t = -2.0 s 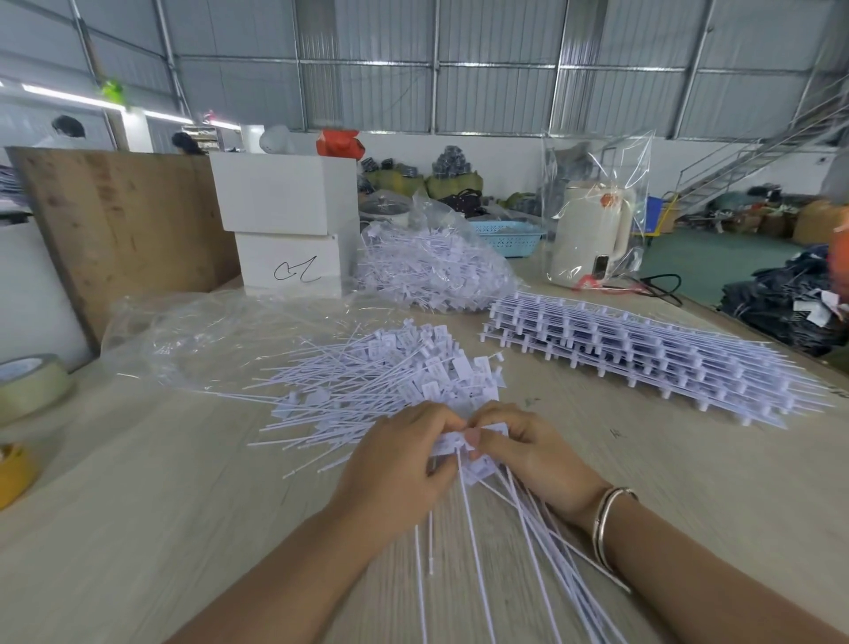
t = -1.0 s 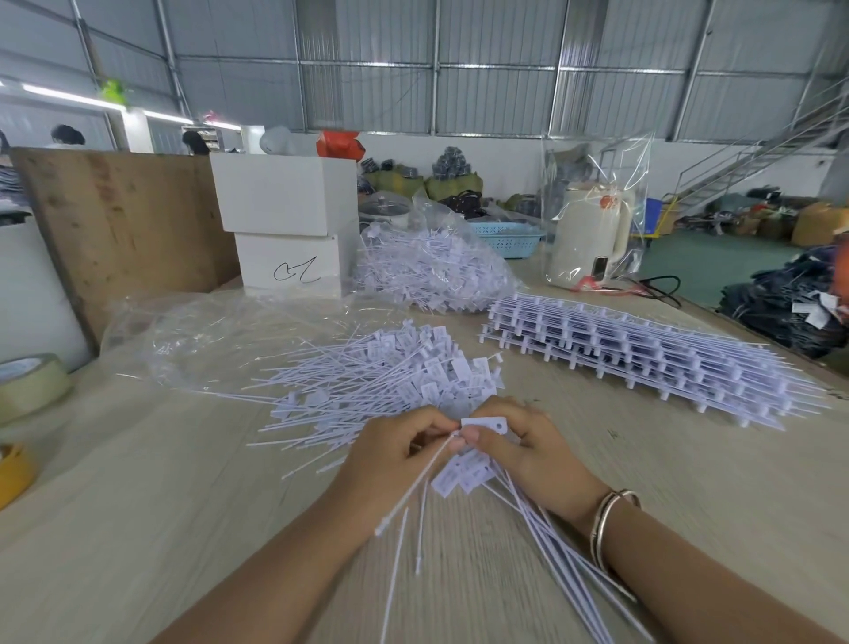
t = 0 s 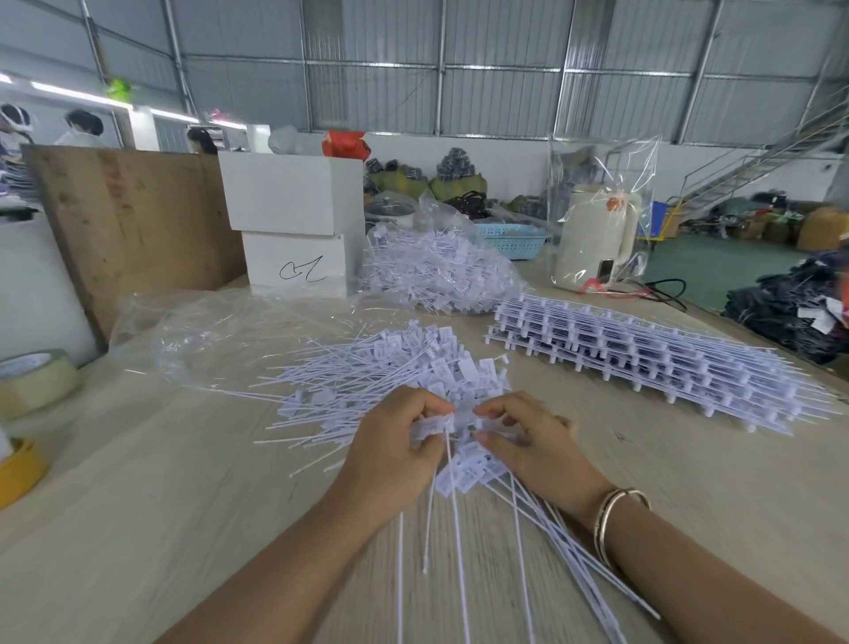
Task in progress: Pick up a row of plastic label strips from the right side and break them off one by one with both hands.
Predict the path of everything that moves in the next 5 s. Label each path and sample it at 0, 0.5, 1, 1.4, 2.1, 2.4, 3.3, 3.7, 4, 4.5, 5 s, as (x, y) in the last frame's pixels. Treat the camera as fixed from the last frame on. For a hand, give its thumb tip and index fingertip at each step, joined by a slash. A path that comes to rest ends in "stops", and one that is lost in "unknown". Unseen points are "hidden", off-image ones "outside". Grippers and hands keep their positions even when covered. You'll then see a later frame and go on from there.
short row of white plastic label ties: (422, 430) (440, 444) (471, 424) (469, 437) (464, 433) (463, 435) (427, 435) (435, 445) hidden hidden hidden
bunch of loose white label ties: (501, 489) (501, 489) (501, 489) (501, 489) (501, 489) (501, 489) (501, 489) (501, 489) (484, 487) (458, 483) (453, 479)
left hand: (434, 433)/(457, 414) (454, 445)/(465, 382) (438, 435)/(468, 411) (459, 445)/(466, 430) (470, 443)/(471, 432) (480, 443)/(470, 451) (432, 439)/(420, 413) (431, 457)/(438, 449) (485, 451)/(420, 471) (487, 478)/(432, 456) (419, 424)/(419, 415)
right hand: (472, 429)/(471, 417) (458, 429)/(455, 450) (505, 406)/(500, 423) (468, 431)/(478, 451) (469, 428)/(470, 437) (470, 429)/(475, 441) (503, 399)/(510, 404) (497, 453)/(556, 484) (497, 455)/(520, 488) (485, 472)/(477, 497) (467, 481)/(513, 506)

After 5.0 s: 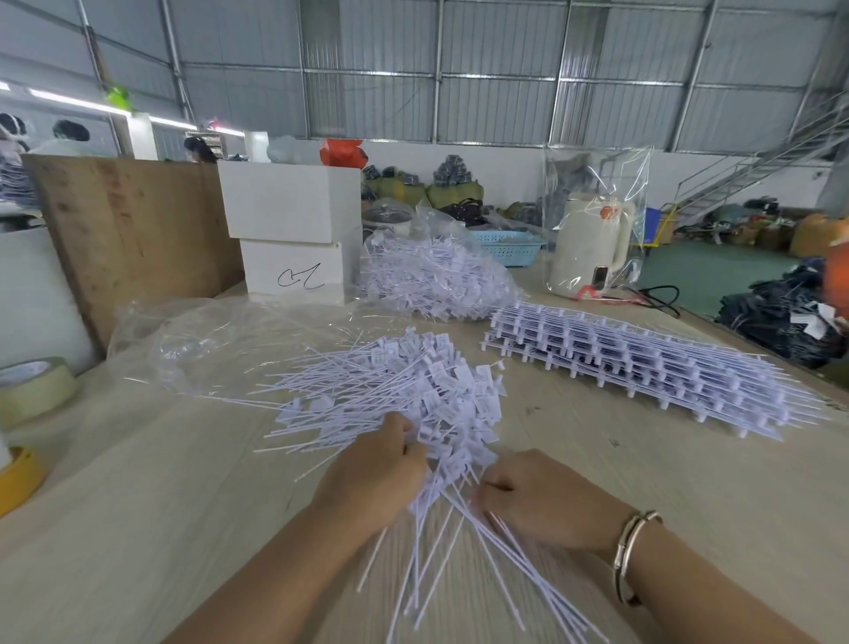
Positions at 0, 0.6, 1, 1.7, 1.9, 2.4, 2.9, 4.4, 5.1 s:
bunch of loose white label ties: (448, 485) (447, 485) (450, 477) (442, 465) (431, 450) (420, 410) (426, 409) hidden hidden
long row of white plastic label ties: hidden hidden hidden hidden hidden hidden hidden (603, 359) (562, 374)
left hand: (415, 431)/(416, 422) (416, 441)/(415, 432) (438, 467)/(436, 452) (429, 477)/(419, 456) (433, 456)/(422, 433) (385, 385)/(392, 369) (432, 418)/(423, 353) (542, 493)/(565, 476) (559, 377)/(571, 377)
right hand: (462, 487)/(508, 511) (443, 504)/(494, 520) (449, 453)/(467, 483) (534, 416)/(504, 433) (540, 417)/(509, 432) (531, 417)/(503, 431) (529, 423)/(502, 440) (588, 342)/(568, 327) (599, 352)/(582, 344)

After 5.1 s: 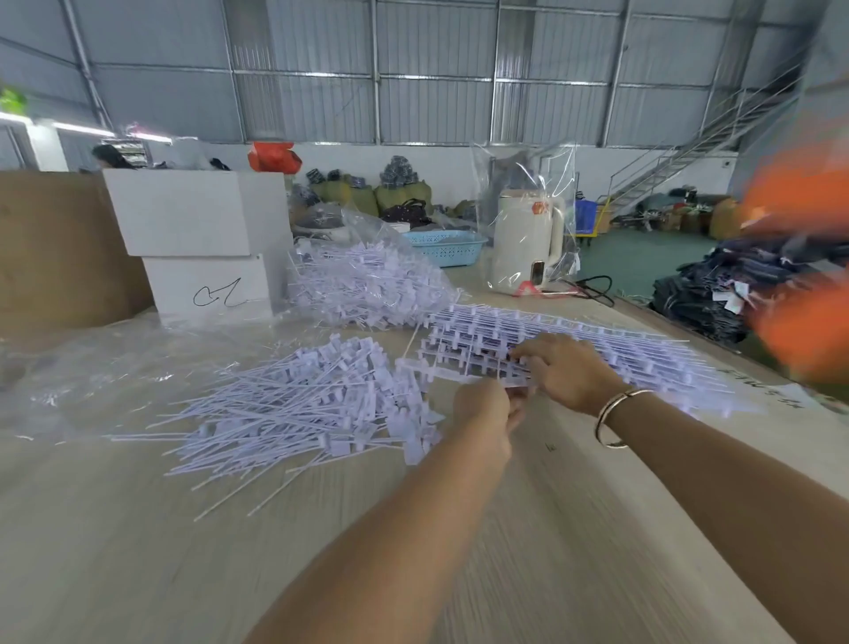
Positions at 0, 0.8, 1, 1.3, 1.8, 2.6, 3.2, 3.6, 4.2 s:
long row of white plastic label ties: (497, 380) (490, 404) (489, 436) (373, 461) (245, 516) (187, 561) (189, 560) (194, 556) (158, 560)
left hand: (493, 384)/(506, 382) (500, 415)/(500, 396) (471, 415)/(470, 405) (387, 382)/(403, 413) (363, 466)/(349, 484) (387, 506)/(375, 485) (399, 491)/(393, 485) (397, 485)/(391, 489) (377, 481)/(364, 462)
right hand: (531, 353)/(516, 345) (551, 351)/(536, 340) (558, 355)/(544, 350) (531, 326)/(525, 360) (425, 427)/(425, 442) (416, 458)/(406, 465) (396, 484)/(411, 514) (397, 477)/(400, 495) (396, 488)/(403, 488)

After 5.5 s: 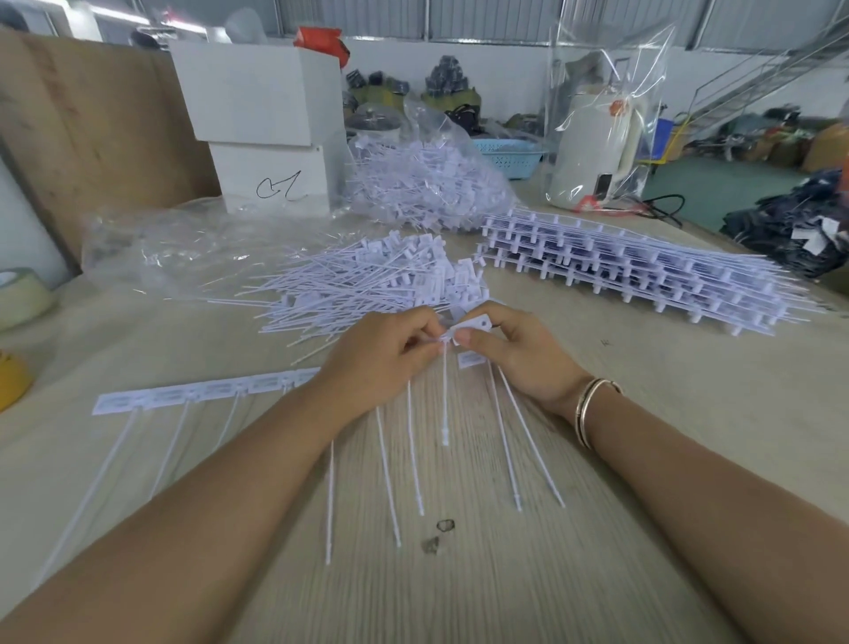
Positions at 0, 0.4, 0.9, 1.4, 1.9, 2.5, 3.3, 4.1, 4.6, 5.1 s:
long row of white plastic label ties: (299, 381) (304, 379) (278, 378) (314, 373) (322, 375) (310, 380) (328, 368) (346, 360) (348, 360) (330, 362)
left hand: (443, 342)/(440, 342) (444, 320)/(453, 328) (440, 338)/(432, 314) (433, 361)/(444, 329) (457, 353)/(447, 346) (448, 349)/(448, 346) (471, 369)/(463, 327) (440, 348)/(437, 345) (447, 341)/(438, 349) (439, 333)/(435, 329)
right hand: (454, 330)/(449, 333) (466, 320)/(456, 317) (459, 314)/(450, 317) (468, 325)/(472, 340) (453, 342)/(449, 342) (462, 329)/(459, 332) (445, 338)/(450, 356) (446, 341)/(447, 336) (452, 337)/(447, 337) (474, 317)/(464, 321)

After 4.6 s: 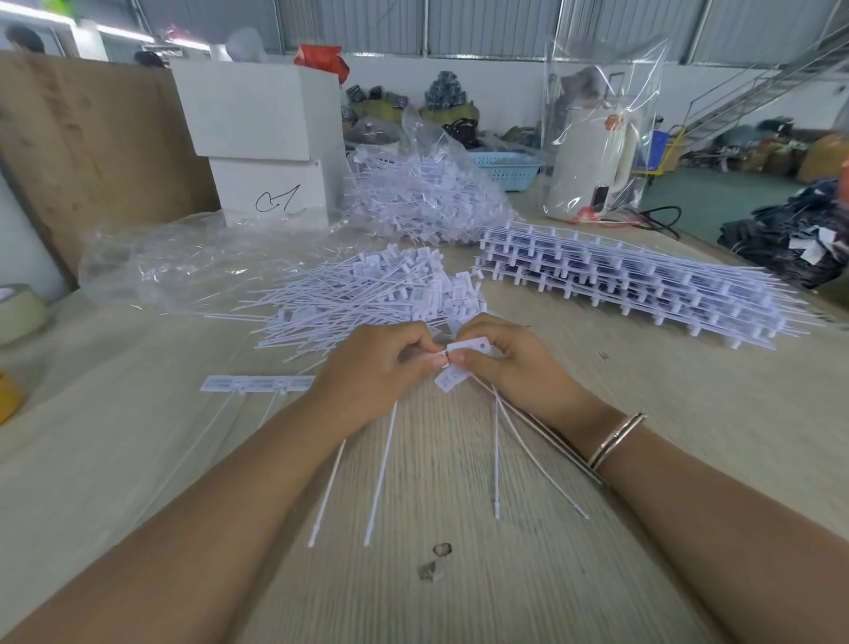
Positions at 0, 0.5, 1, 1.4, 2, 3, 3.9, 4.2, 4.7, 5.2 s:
long row of white plastic label ties: (345, 377) (326, 379) (339, 381) (360, 373) (367, 369) (372, 370) (351, 370) (376, 368) (392, 357) (394, 359)
left hand: (445, 357)/(436, 366) (436, 349)/(432, 345) (457, 374)/(453, 337) (459, 366)/(457, 342) (437, 361)/(443, 349) (452, 353)/(456, 350) (441, 369)/(444, 308) (467, 372)/(465, 323) (442, 358)/(444, 341) (441, 359)/(447, 350)
right hand: (450, 353)/(445, 353) (472, 332)/(462, 336) (442, 351)/(441, 362) (455, 352)/(457, 365) (443, 357)/(450, 367) (456, 340)/(449, 345) (460, 329)/(444, 339) (447, 349)/(443, 365) (443, 355)/(451, 372) (444, 356)/(442, 359)

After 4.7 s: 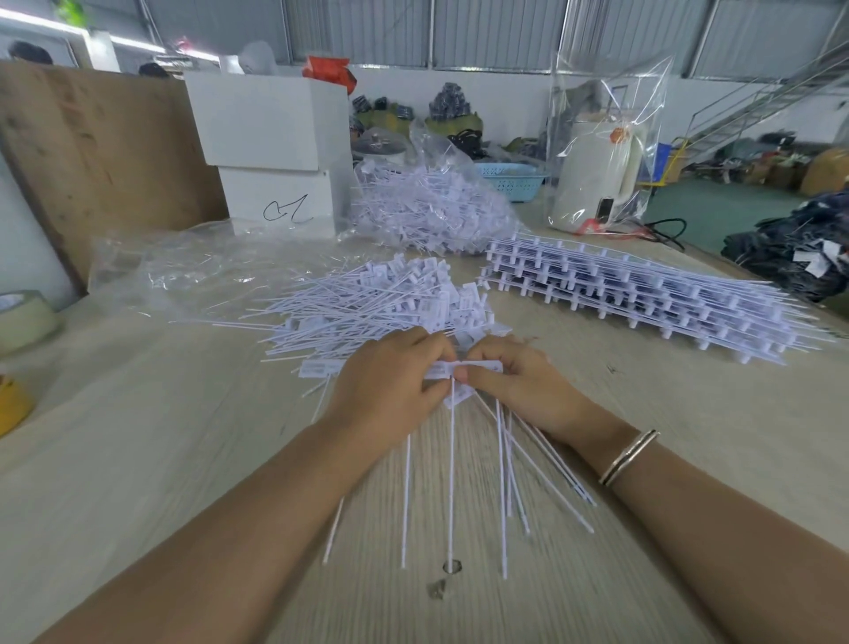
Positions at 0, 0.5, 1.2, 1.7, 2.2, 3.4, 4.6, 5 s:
long row of white plastic label ties: (401, 369) (402, 371) (384, 367) (385, 372) (409, 367) (423, 370) (411, 376) (427, 375)
left hand: (450, 371)/(453, 354) (450, 372)/(456, 363) (447, 348)/(446, 352) (451, 376)/(454, 338) (463, 374)/(453, 346) (443, 378)/(448, 369) (449, 376)/(442, 357) (462, 378)/(458, 347)
right hand: (452, 367)/(460, 385) (453, 368)/(451, 372) (479, 334)/(472, 343) (471, 347)/(463, 341) (467, 357)/(465, 370) (451, 372)/(444, 381) (463, 366)/(464, 347) (444, 375)/(448, 392)

